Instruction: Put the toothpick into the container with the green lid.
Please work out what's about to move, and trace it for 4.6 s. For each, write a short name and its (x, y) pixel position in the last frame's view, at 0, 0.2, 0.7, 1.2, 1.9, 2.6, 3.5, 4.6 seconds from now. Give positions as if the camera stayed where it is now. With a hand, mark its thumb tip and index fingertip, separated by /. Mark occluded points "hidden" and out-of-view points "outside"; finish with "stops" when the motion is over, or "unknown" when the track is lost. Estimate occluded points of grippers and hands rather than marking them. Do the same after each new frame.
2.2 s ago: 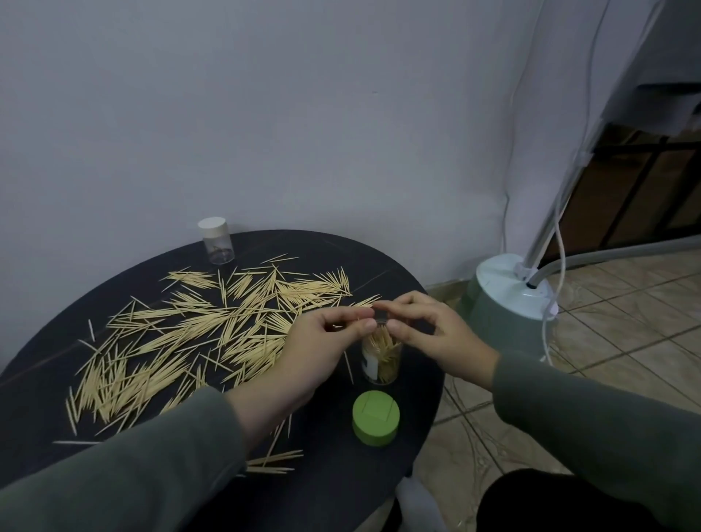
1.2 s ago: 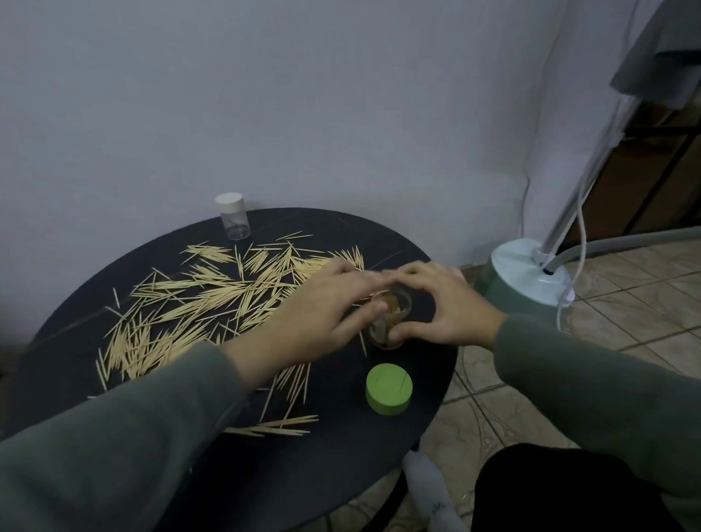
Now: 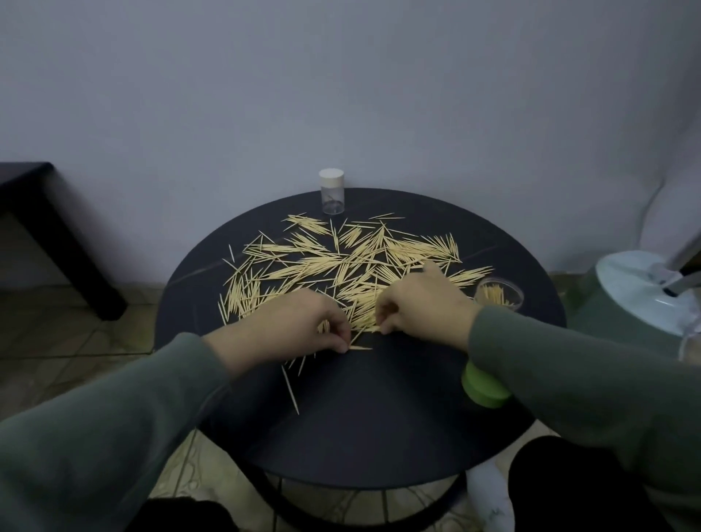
single wooden toothpick: (290, 389) (290, 389) (315, 384) hidden hidden hidden hidden hidden
bunch of wooden toothpicks: hidden hidden hidden hidden hidden (385, 293) (385, 286) (418, 253)
bunch of wooden toothpicks: hidden hidden hidden hidden hidden hidden (426, 273) (468, 228)
left hand: (350, 348)/(351, 343) (317, 372)/(326, 355) (314, 383)/(320, 373) (357, 334)/(356, 328) (398, 318)/(402, 296) (388, 295)/(378, 279) (375, 275)/(371, 274) (420, 257)/(414, 265)
right hand: (372, 325)/(376, 319) (374, 316)/(376, 307) (437, 297)/(446, 302) (433, 292)/(439, 293) (425, 282)/(412, 268) (406, 290)/(390, 277) (428, 270)/(428, 262) (464, 237)/(460, 238)

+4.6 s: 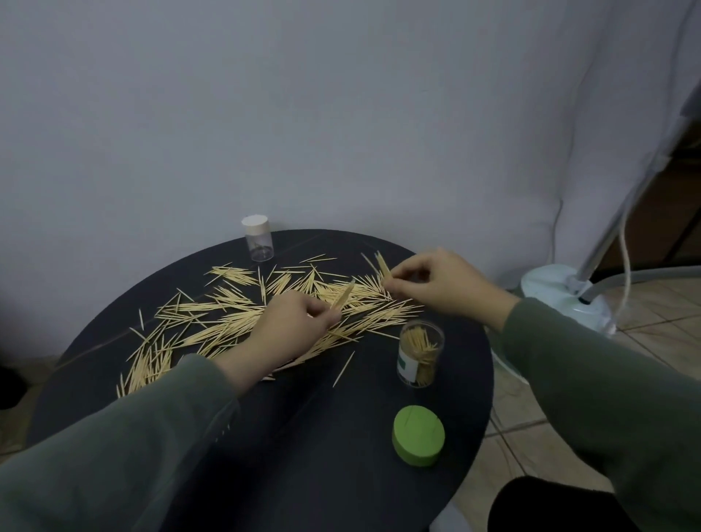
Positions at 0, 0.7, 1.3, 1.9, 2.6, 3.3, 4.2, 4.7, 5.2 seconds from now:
bunch of wooden toothpicks: (341, 301) (405, 289) (417, 322) hidden hidden hidden hidden hidden hidden
bunch of wooden toothpicks: (384, 272) (430, 295) (433, 320) hidden hidden hidden hidden hidden hidden
bunch of wooden toothpicks: hidden hidden hidden hidden hidden (378, 313) (374, 312) (384, 306) (405, 276)
left hand: (343, 306)/(339, 312) (412, 300)/(419, 295) (419, 320)/(428, 318) (426, 334)/(437, 305) (371, 353)/(355, 344) (350, 333)/(353, 313) (347, 318)/(348, 316) (342, 314)/(347, 313) (363, 293)/(362, 287)
right hand: (382, 282)/(380, 282) (423, 304)/(418, 299) (426, 323)/(418, 311) (421, 366)/(413, 327) (422, 329)/(413, 318) (385, 314)/(377, 293) (378, 309)/(372, 303) (386, 301)/(380, 291) (405, 279)/(398, 281)

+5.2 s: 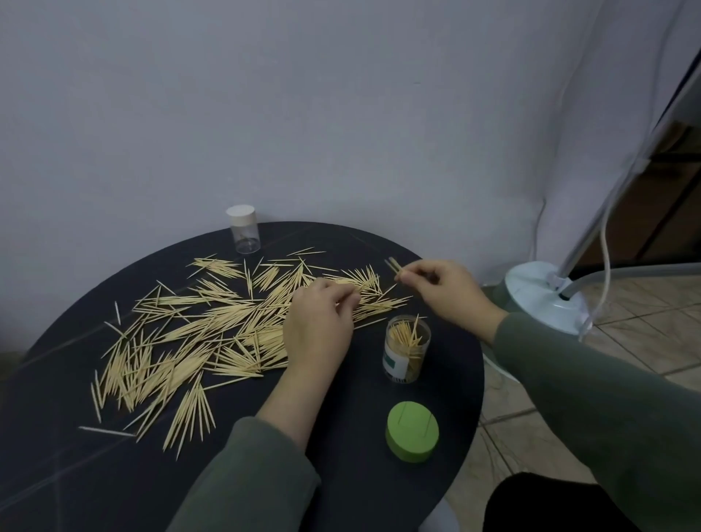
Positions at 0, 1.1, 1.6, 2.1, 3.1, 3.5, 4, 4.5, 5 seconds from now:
bunch of wooden toothpicks: (353, 298) (392, 299) (398, 322) hidden hidden hidden hidden hidden hidden
bunch of wooden toothpicks: (398, 271) (410, 311) (409, 326) hidden hidden hidden hidden hidden hidden
bunch of wooden toothpicks: hidden hidden hidden hidden hidden hidden (380, 307) (360, 303) (363, 303)
left hand: (355, 288)/(353, 281) (397, 305)/(408, 301) (395, 314)/(403, 303) (418, 317)/(411, 306) (412, 332)/(411, 318) (394, 315)/(402, 308) (361, 310)/(350, 299) (347, 299)/(343, 286) (342, 299)/(345, 289)
right hand: (398, 273)/(391, 276) (408, 314)/(401, 314) (410, 361)/(393, 302) (393, 350)/(388, 325) (393, 344)/(386, 314) (400, 363)/(382, 316) (397, 305)/(395, 301) (365, 298)/(360, 289) (369, 297)/(363, 289)

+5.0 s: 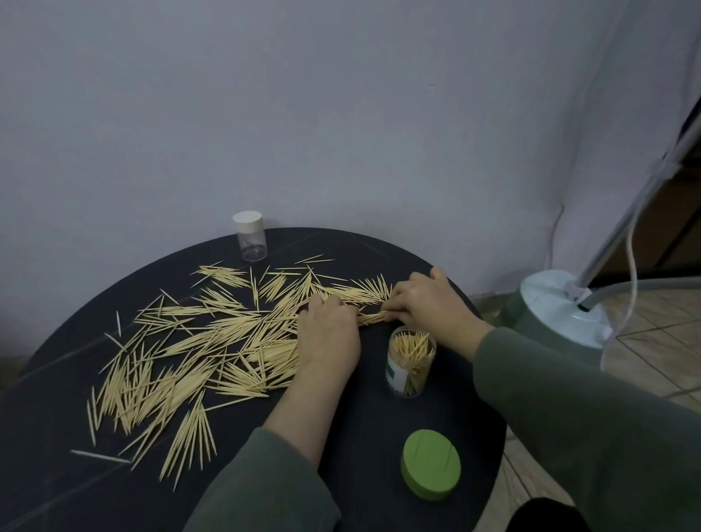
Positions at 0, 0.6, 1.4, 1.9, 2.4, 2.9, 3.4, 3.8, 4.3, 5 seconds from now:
bunch of wooden toothpicks: hidden (357, 316) (358, 296) (392, 279) (401, 326) hidden hidden hidden hidden hidden
bunch of wooden toothpicks: (375, 316) (384, 313) (392, 279) (414, 277) (416, 315) hidden hidden hidden hidden hidden
left hand: (352, 311)/(356, 301) (346, 309)/(347, 306) (353, 289)/(354, 287) (394, 286)/(399, 277) (405, 333)/(403, 326) (404, 304)/(413, 298) (387, 310)/(408, 298) (411, 330)/(430, 327) (372, 302)/(388, 304) (345, 346)/(350, 349)
right hand: (381, 309)/(374, 301) (387, 308)/(383, 298) (391, 290)/(388, 291) (412, 291)/(401, 286) (421, 328)/(404, 322) (420, 375)/(405, 325) (415, 363)/(402, 326) (413, 365)/(403, 331) (423, 362)/(403, 324) (388, 312)/(387, 306)

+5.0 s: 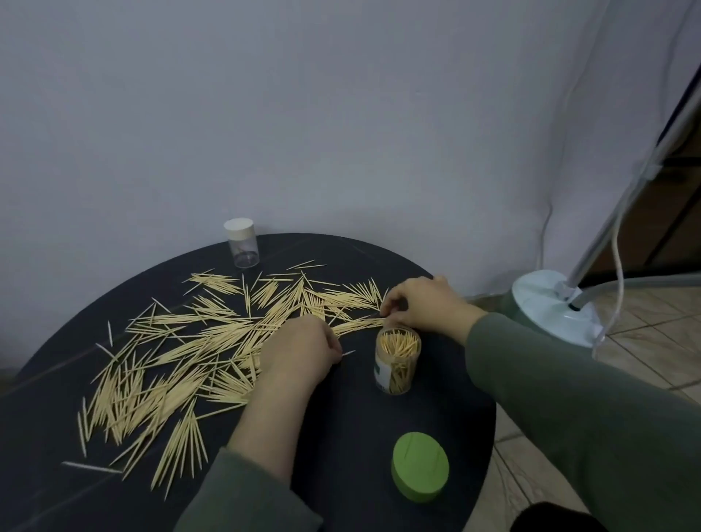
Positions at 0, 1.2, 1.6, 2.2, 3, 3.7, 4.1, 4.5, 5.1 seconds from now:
bunch of wooden toothpicks: hidden hidden (347, 328) (344, 320) (371, 288) (389, 328) (386, 332) hidden hidden
bunch of wooden toothpicks: (367, 324) (363, 329) (371, 325) (387, 305) (410, 287) (407, 323) (412, 342) hidden hidden
left hand: (337, 350)/(342, 354) (338, 320)/(337, 321) (335, 320)/(337, 320) (339, 310)/(337, 307) (369, 286)/(372, 279) (394, 329)/(395, 324) (384, 328)/(391, 309) (390, 326)/(408, 299) (410, 326)/(405, 304)
right hand: (379, 316)/(378, 310) (378, 317)/(373, 310) (383, 316)/(380, 313) (388, 305)/(387, 306) (399, 269)/(393, 267) (399, 311)/(396, 309) (394, 329)/(390, 319) (394, 374)/(386, 330) (386, 366)/(381, 333)

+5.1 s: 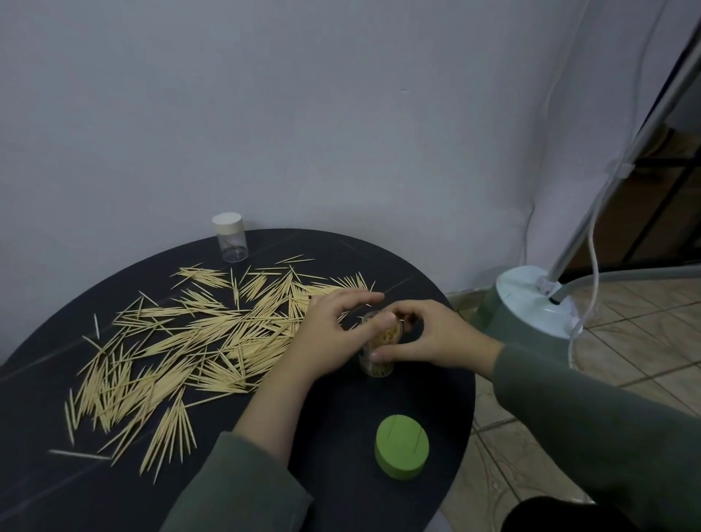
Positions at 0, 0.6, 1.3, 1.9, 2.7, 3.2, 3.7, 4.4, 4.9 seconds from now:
bunch of wooden toothpicks: hidden hidden (349, 288) (349, 288) (346, 291) (344, 310) (352, 309) stops
left hand: (393, 314)/(390, 294) (392, 312)/(381, 289) (348, 322)/(329, 304) (333, 298)/(327, 298) (339, 286)/(335, 277) (352, 333)/(335, 292) (343, 325)/(346, 291) (335, 315)/(346, 294) (343, 317)/(339, 306)
right hand: (370, 352)/(366, 323) (370, 352)/(367, 325) (393, 331)/(378, 303) (357, 280)/(371, 284) (349, 279)/(355, 277) (350, 299)/(353, 296) (357, 309)/(359, 292) (366, 303)/(365, 300) (361, 306)/(358, 302)

